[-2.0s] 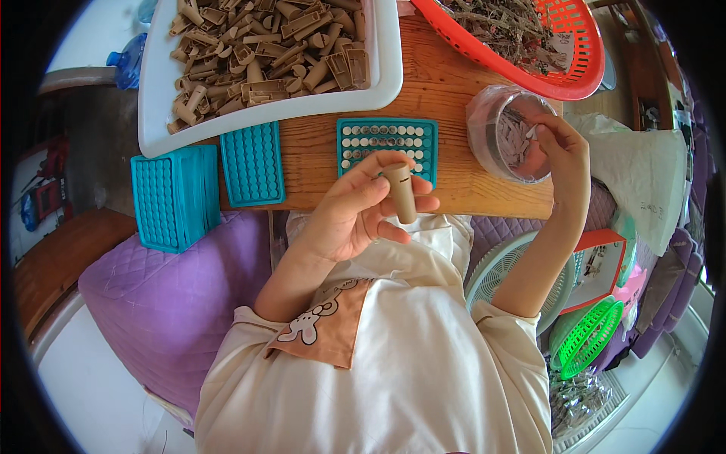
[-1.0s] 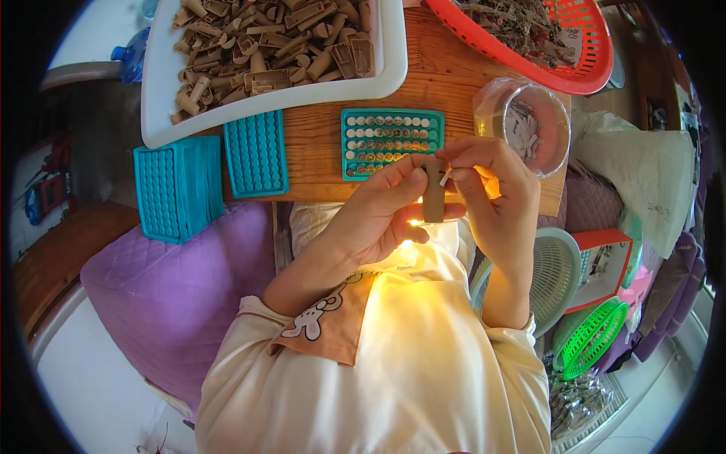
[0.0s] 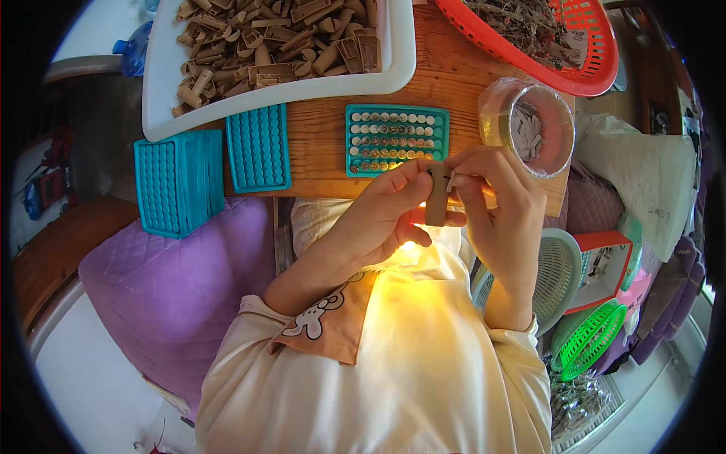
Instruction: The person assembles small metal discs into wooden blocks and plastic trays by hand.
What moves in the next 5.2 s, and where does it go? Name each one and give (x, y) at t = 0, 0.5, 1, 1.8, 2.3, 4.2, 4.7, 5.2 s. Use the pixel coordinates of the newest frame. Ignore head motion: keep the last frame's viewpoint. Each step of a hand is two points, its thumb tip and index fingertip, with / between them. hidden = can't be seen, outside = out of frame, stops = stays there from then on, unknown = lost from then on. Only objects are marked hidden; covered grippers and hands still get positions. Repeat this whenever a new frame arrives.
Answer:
closed brown cylindrical casing: (437, 194) (439, 200) (436, 198) (442, 194) (480, 223) hidden hidden hidden
small LED circuit module with wire leads: hidden hidden hidden hidden hidden (558, 58) (555, 115) (535, 121)
left hand: (418, 167)/(449, 168) (422, 175)/(448, 174) (430, 180)/(443, 175) (438, 175)/(450, 173) (476, 200)/(478, 175) outside unknown
right hand: (466, 175)/(465, 170) (467, 180)/(470, 176) (456, 182)/(458, 176) (461, 177)/(463, 176) (501, 212)/(498, 195) (576, 50)/(556, 39) (565, 104)/(552, 105) (540, 119)/(535, 117)

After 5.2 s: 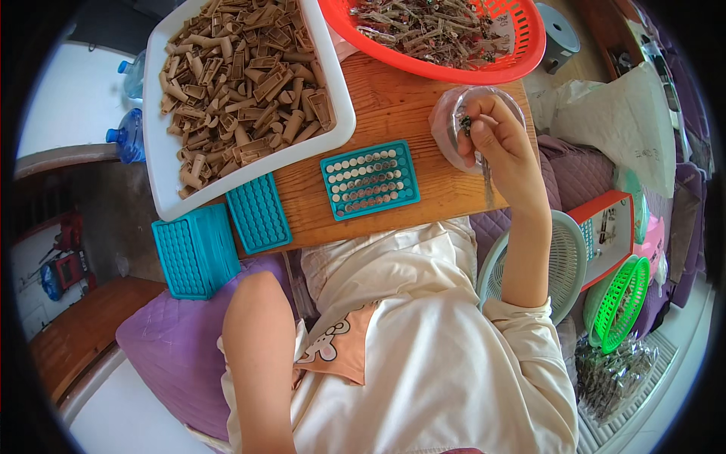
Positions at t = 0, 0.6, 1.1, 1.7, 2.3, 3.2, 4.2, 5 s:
brown casing half with battery compartment: hidden (355, 201) (376, 200) (387, 201) (374, 195) (380, 191) (340, 200) (373, 211)
small LED circuit module with wire leads: (467, 125) (433, 193) (393, 205) (403, 208) (379, 202) (375, 186) (338, 194) hidden
right hand: (471, 121)/(467, 122) (434, 200)/(442, 189) (404, 213)/(409, 203) (407, 217)/(415, 209) (402, 220)/(400, 209) (410, 210)/(408, 168) (411, 160)/(403, 149) (385, 206)/(380, 196)

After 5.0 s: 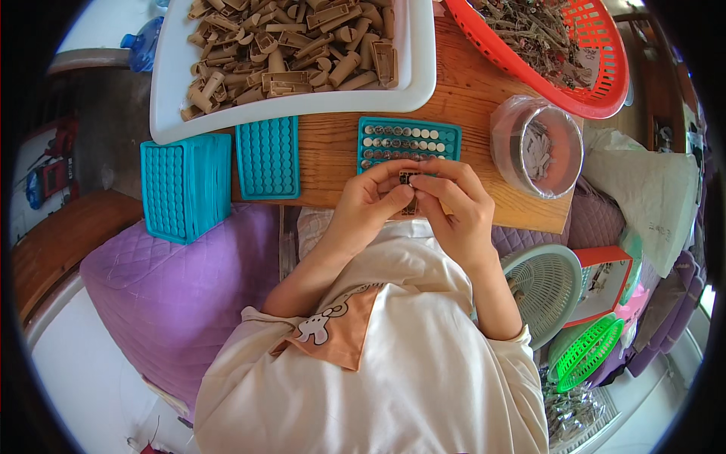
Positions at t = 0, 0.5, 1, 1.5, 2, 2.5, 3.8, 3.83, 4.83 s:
brown casing half with battery compartment: (407, 193) (406, 197) (415, 189) (404, 189) (406, 189) (403, 191) (424, 191) (427, 190) (368, 208)
silver button battery: hidden hidden hidden hidden (446, 154) hidden (435, 197) (438, 197) hidden
left hand: (411, 187)/(418, 164) (407, 188)/(417, 169) (416, 197)/(423, 165) (405, 182)/(416, 162) (407, 183)/(416, 162) (404, 186)/(414, 169) (422, 206)/(430, 178) (423, 207)/(432, 178) (366, 210)/(388, 195)
right hand: (423, 192)/(424, 181) (423, 191)/(425, 183) (425, 186)/(430, 180) (450, 163)/(450, 150) (450, 162)/(453, 153) (433, 184)/(431, 168) (438, 199)/(449, 198) (438, 200)/(451, 199) (334, 49)/(323, 39)

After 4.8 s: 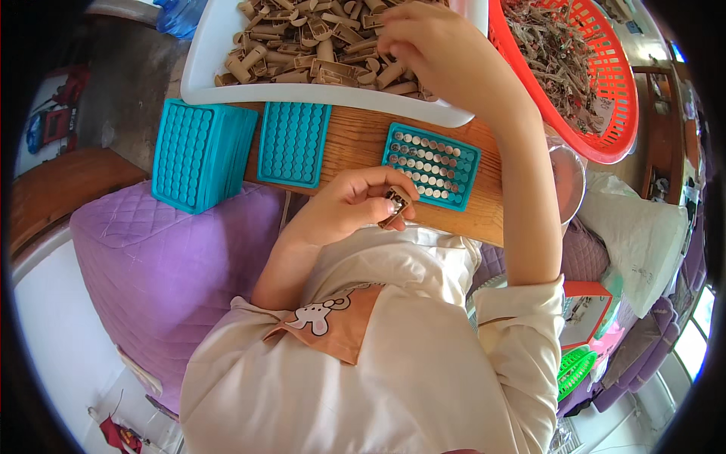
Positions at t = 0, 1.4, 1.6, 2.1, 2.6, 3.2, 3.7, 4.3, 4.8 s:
brown casing half with battery compartment: (394, 208) (442, 183) (436, 185) (333, 183) (332, 194) (363, 195) (387, 194) hidden hidden
brown half-round casing cover: hidden (531, 145) (504, 128) (476, 136) stops
left hand: (392, 210)/(414, 199) (433, 165)/(451, 159) (428, 166)/(447, 160) (329, 169)/(341, 153) (329, 193)/(338, 159) (367, 210)/(371, 166) (390, 209)/(397, 173) (422, 198)/(434, 173) (410, 190)/(419, 163)
right hand: (394, 55)/(385, 42) (523, 159)/(531, 135) (506, 143)/(516, 123) (389, 154)/(386, 145) (352, 122)/(349, 111) (402, 184)/(402, 170) (436, 183)/(439, 173) (453, 163)/(434, 160) (483, 174)/(476, 152)

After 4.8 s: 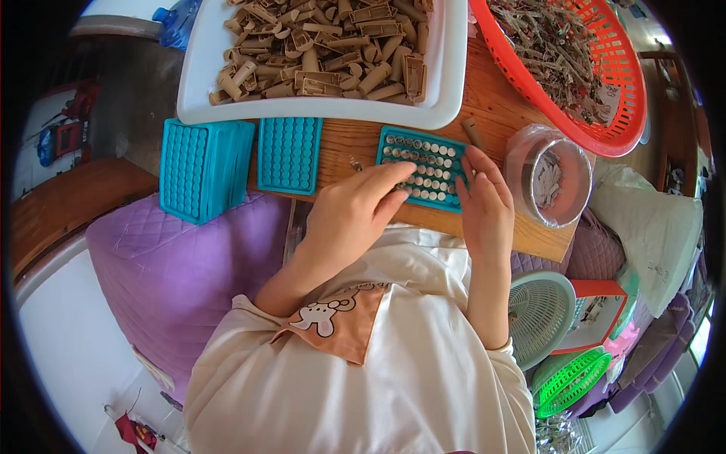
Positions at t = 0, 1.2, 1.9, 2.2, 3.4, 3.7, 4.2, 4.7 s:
brown casing half with battery compartment: hidden (283, 180) (300, 179) (302, 178) (419, 216) (397, 204) (402, 203) (418, 202)
silver button battery: hidden hidden hidden hidden hidden hidden (456, 171) (424, 199)
left hand: (401, 195)/(408, 168) (292, 191)/(287, 162) (307, 189)/(305, 162) (308, 189)/(306, 161) (424, 222)/(432, 185) (401, 205)/(410, 180) (402, 210)/(416, 182) (421, 216)/(429, 186)
right hand: (480, 174)/(474, 152) (397, 51)/(392, 49) (382, 66)/(391, 53) (388, 68)/(394, 54) (433, 217)/(435, 206) (480, 178)/(481, 168) (464, 180)/(468, 169) (433, 215)/(435, 199)

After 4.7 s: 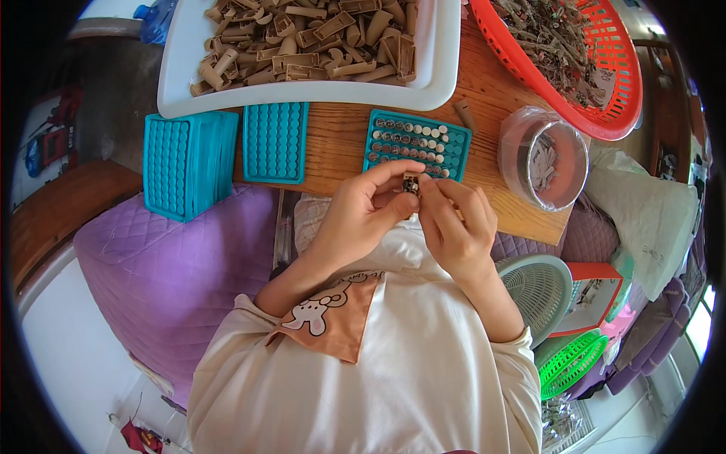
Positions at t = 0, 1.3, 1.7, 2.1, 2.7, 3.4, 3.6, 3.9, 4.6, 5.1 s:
brown casing half with battery compartment: (411, 187) (393, 183) (412, 184) (420, 193) (419, 192) (410, 189) (413, 194) (413, 190) (427, 200) (397, 173)
silver button battery: (417, 184) (407, 170) (414, 178) hidden hidden hidden hidden hidden hidden hidden
silver button battery: hidden hidden hidden hidden hidden (447, 176) (439, 182) (423, 190) (409, 172) (399, 160)
left hand: (414, 202)/(422, 170) (394, 174)/(406, 154) (415, 187)/(421, 159) (426, 198)/(431, 169) (423, 194)/(427, 166) (413, 182)/(422, 165) (418, 187)/(429, 170) (418, 188)/(431, 172) (423, 210)/(432, 186) (396, 161)/(409, 143)
right hand: (427, 200)/(429, 183) (457, 147)/(458, 135) (433, 176)/(434, 160) (441, 182)/(443, 175) (443, 180)/(450, 175) (450, 185)/(444, 165) (446, 187)/(458, 164) (433, 193)/(444, 189) (442, 201)/(442, 187) (467, 115)/(479, 111)

